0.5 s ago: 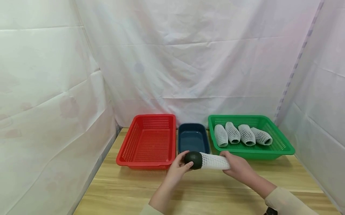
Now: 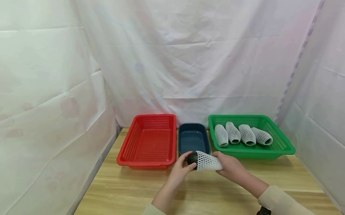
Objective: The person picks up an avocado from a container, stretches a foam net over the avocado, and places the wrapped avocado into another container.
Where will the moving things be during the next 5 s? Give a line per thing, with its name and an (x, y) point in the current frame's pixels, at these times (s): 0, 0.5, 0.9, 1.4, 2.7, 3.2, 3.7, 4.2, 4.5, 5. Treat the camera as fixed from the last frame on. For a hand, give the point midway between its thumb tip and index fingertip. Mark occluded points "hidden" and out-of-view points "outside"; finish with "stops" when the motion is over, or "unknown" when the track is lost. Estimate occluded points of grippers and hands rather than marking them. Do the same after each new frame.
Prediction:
white foam net sleeve: (209, 162) (207, 161) (207, 164) (204, 164) (202, 164) (202, 158) (196, 152) (196, 152) (197, 153) (200, 153)
left hand: (194, 159) (196, 161) (194, 164) (195, 165) (193, 162) (199, 165) (189, 154) (191, 156) stops
right hand: (215, 163) (208, 163) (206, 165) (200, 166) (197, 166) (200, 157) (202, 156) (206, 156) (207, 155) (211, 154)

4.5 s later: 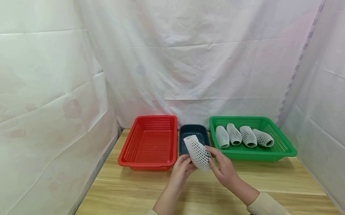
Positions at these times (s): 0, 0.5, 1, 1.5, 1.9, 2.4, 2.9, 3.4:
dark green avocado: (201, 156) (203, 158) (207, 160) (234, 147) (247, 140) (244, 144) stops
white foam net sleeve: (198, 153) (201, 154) (209, 158) (230, 147) (242, 140) (241, 144) stops
left hand: (191, 158) (192, 158) (204, 166) (221, 165) (227, 162) stops
right hand: (208, 156) (212, 155) (212, 162) (235, 149) (246, 141) (246, 145) (248, 148) unknown

